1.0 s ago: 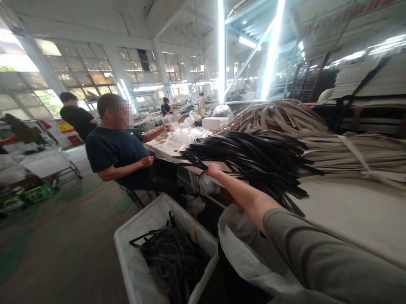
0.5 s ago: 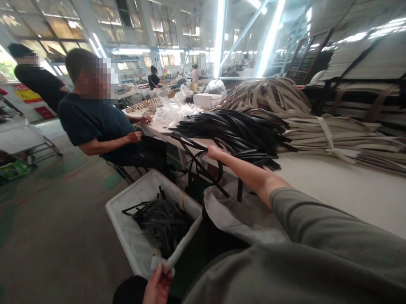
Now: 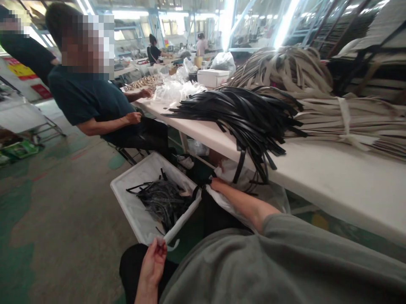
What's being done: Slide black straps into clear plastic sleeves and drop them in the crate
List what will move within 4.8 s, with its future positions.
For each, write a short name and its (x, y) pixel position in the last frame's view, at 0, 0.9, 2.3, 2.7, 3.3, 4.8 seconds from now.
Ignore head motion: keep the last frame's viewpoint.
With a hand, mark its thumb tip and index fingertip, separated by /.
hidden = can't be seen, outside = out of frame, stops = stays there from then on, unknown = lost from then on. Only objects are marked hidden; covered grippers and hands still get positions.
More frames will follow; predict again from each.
bunch of black straps: (208, 180) (208, 211) (193, 198) (191, 193) (195, 195) (252, 197)
clear plastic sleeve: (160, 241) (183, 203) (191, 206) (190, 207) (188, 207) (161, 211)
left hand: (157, 242)/(156, 240) (188, 200)/(191, 197) (198, 206)/(198, 203) unknown
right hand: (208, 184)/(210, 181) (228, 232)/(227, 228) (208, 172)/(210, 174) (175, 86)/(178, 107) (186, 183)/(183, 195) (220, 211)/(224, 217)

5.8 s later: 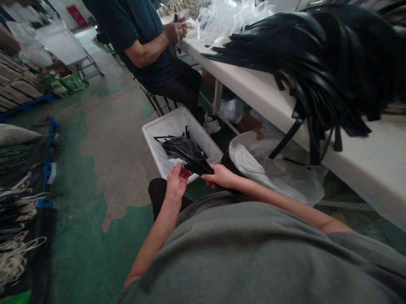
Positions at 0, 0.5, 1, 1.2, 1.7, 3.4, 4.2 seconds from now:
bunch of black straps: (200, 165) (202, 164) (207, 164) (208, 161) (204, 171) (210, 165) (198, 163)
clear plastic sleeve: (177, 163) (180, 162) (178, 159) (170, 160) (171, 159) hidden (194, 158)
left hand: (180, 161)/(179, 166) (188, 163)/(184, 167) (190, 164)/(188, 167) (182, 163)/(180, 167) (180, 164)/(178, 166) unknown
right hand: (202, 178)/(206, 179) (202, 173)/(204, 171) (204, 171)/(205, 167) (206, 166)/(210, 167) (211, 181)/(215, 180) (216, 174)/(218, 177) (206, 167)/(198, 163)

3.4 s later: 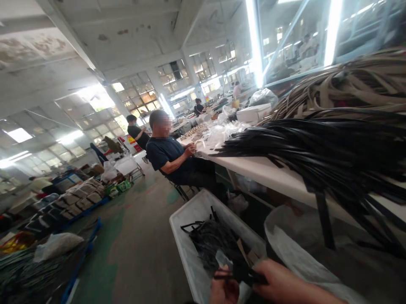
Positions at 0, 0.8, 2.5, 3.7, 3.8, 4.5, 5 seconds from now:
bunch of black straps: (246, 274) (230, 272) (228, 254) (245, 298) (247, 297) outside (337, 278)
clear plastic sleeve: hidden (223, 262) outside (211, 236) (209, 233) hidden hidden
black strap: hidden hidden outside (201, 228) (199, 225) hidden hidden
right hand: (259, 290)/(264, 297) (241, 278)/(230, 271) (232, 269)/(230, 267) outside/(247, 287) outside/(254, 298) outside (359, 298)/(366, 300)

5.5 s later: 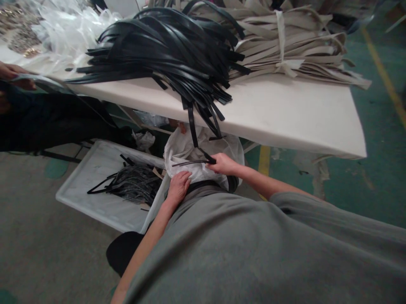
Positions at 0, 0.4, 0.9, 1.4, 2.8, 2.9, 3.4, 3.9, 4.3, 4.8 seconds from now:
bunch of black straps: (204, 159) (191, 158) (202, 159) (193, 155) (111, 183) (113, 184) (109, 186) (123, 198) (131, 200) (135, 202)
clear plastic sleeve: hidden (189, 175) (178, 182) (127, 165) (121, 208) (122, 209) (126, 206) (87, 231) (91, 223) (88, 226)
left hand: (190, 180)/(192, 174) (187, 170)/(196, 175) (175, 172)/(174, 173) (122, 177)/(122, 172) (132, 214)/(135, 211) (128, 216)/(134, 212) (140, 216)/(146, 213) (89, 222)/(96, 226) (85, 222)/(89, 223) (94, 218)/(100, 220)
right hand: (207, 167)/(208, 168) (191, 172)/(194, 174) (198, 169)/(203, 171) (185, 171)/(184, 172) (110, 198)/(116, 192) (110, 198)/(116, 193) (111, 198)/(116, 194) (116, 204)/(131, 203) (131, 203)/(138, 200) (140, 204)/(138, 201)

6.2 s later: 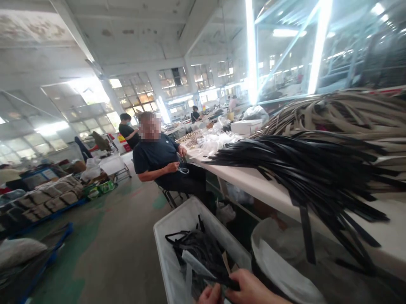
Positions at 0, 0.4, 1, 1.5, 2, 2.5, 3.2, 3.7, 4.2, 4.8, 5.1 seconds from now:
bunch of black straps: (225, 279) (227, 280) (227, 286) outside (243, 300) outside outside (239, 255) (223, 243) (273, 250) (285, 289)
clear plastic sleeve: (193, 264) (199, 263) (207, 270) (201, 283) (208, 286) (214, 288) (223, 291) outside outside outside outside
black strap: hidden hidden hidden hidden hidden hidden (222, 291) outside outside outside outside
left hand: (218, 280)/(213, 289) (217, 276)/(214, 282) (218, 282)/(216, 286) (210, 285)/(207, 288) (212, 288)/(209, 291) unknown
right hand: (228, 296)/(234, 301) (238, 289)/(240, 293) (233, 303)/outside outside outside outside outside (232, 272)/(225, 265) (220, 256)/(215, 251) (256, 255)/(251, 250) (270, 299)/(264, 294)

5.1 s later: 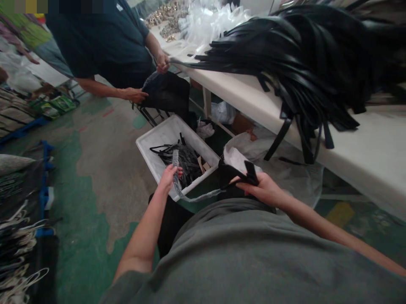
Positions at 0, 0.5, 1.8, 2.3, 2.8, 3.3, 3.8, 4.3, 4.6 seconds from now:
bunch of black straps: (247, 177) hidden (277, 184) (264, 181) (246, 177) (191, 143) (206, 147) (202, 150) (180, 144)
clear plastic sleeve: hidden hidden hidden hidden (232, 180) (194, 181) (180, 171) (175, 160) (171, 161)
left hand: (178, 165)/(177, 165) (167, 155)/(165, 148) (257, 193)/(256, 185) (249, 193)/(251, 185) (221, 174)/(236, 178) (192, 177)/(192, 177) (181, 186)/(179, 184) (183, 186)/(184, 182) (165, 170)/(178, 168)

